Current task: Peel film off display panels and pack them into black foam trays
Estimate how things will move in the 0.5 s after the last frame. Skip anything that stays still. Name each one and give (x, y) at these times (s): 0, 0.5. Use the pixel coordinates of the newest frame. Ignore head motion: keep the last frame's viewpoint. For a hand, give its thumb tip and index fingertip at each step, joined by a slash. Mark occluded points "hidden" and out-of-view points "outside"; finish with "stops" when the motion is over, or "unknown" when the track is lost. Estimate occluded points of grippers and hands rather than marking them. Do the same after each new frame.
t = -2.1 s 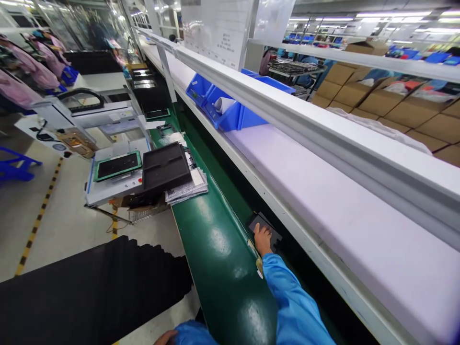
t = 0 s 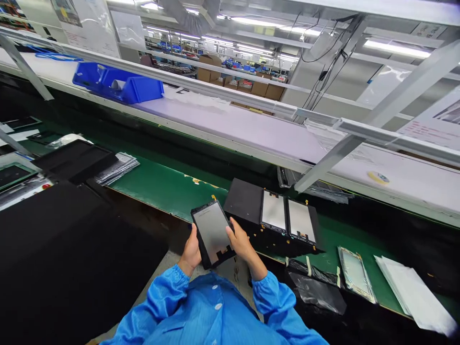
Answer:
black display panel with silver back: (213, 232) (233, 215)
left hand: (196, 223)/(212, 225) (231, 208)/(227, 206)
right hand: (225, 228)/(226, 217) (267, 227)/(260, 221)

